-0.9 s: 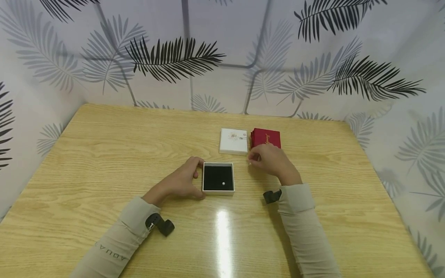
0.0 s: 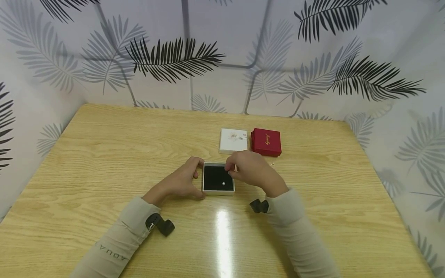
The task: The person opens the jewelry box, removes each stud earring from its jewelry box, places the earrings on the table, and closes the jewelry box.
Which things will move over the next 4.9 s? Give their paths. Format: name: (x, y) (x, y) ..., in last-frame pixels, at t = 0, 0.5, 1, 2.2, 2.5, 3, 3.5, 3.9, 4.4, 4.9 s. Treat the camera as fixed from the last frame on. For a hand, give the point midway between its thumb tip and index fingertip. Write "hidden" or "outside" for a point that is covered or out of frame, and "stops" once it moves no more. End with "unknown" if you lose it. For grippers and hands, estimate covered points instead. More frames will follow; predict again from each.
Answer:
right hand: (229, 170) (225, 178) (224, 180) (225, 181) (225, 181) (226, 180) (225, 179) (226, 178) (229, 173) (234, 169)

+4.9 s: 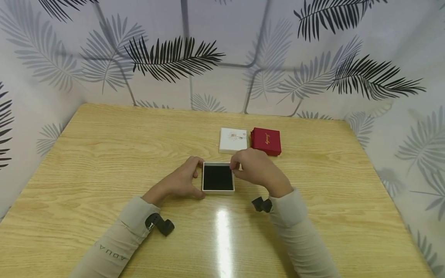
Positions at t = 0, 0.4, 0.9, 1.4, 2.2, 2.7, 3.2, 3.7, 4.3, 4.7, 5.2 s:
right hand: (233, 169) (237, 166) (243, 163) (250, 160) stops

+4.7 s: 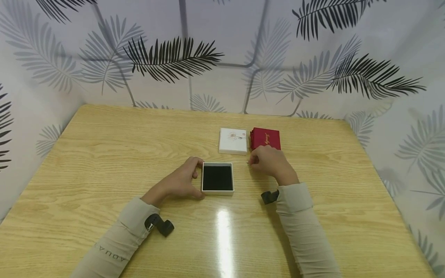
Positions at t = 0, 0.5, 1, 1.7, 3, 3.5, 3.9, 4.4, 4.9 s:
right hand: (249, 164) (250, 164) (250, 161) (248, 152) (231, 140) (228, 141) (226, 141) stops

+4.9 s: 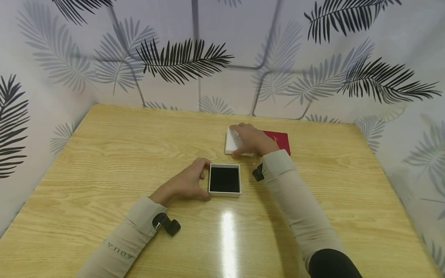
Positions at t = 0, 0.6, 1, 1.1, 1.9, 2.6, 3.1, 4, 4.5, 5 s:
white jewelry box lid with flower print: (239, 141) (240, 139) (240, 139) (240, 139) (238, 140) (232, 144) (231, 150) (226, 162) (224, 169) (224, 173)
right hand: (232, 142) (233, 140) (232, 141) (232, 141) (230, 142) (225, 146) (222, 151) (218, 162) (216, 168) (216, 171)

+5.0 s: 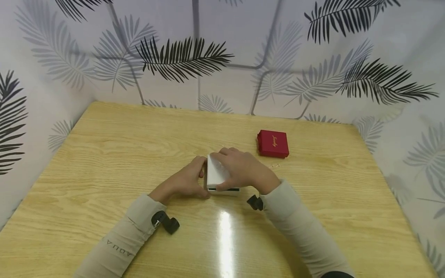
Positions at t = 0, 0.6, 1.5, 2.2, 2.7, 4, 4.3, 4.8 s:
right hand: (215, 170) (215, 172) (217, 174) (217, 175) (217, 175) (227, 175) stops

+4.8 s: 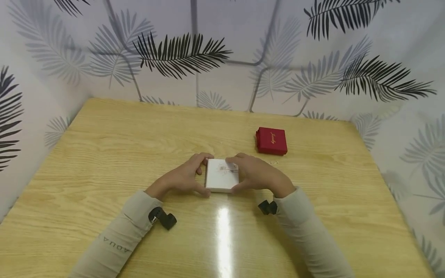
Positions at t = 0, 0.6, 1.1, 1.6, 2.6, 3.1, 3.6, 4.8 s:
white jewelry box base with black lining: hidden (222, 191) (223, 191) (227, 188) (232, 168) (234, 158) (236, 153) (237, 150)
white jewelry box lid with flower print: (222, 175) (222, 175) (223, 176) (227, 173) (232, 153) (235, 143) (237, 139) (238, 137)
left hand: (214, 171) (214, 173) (215, 173) (218, 171) (222, 151) (225, 143) (229, 139) (230, 137)
right hand: (229, 173) (229, 172) (230, 174) (234, 171) (239, 153) (242, 145) (244, 140) (243, 138)

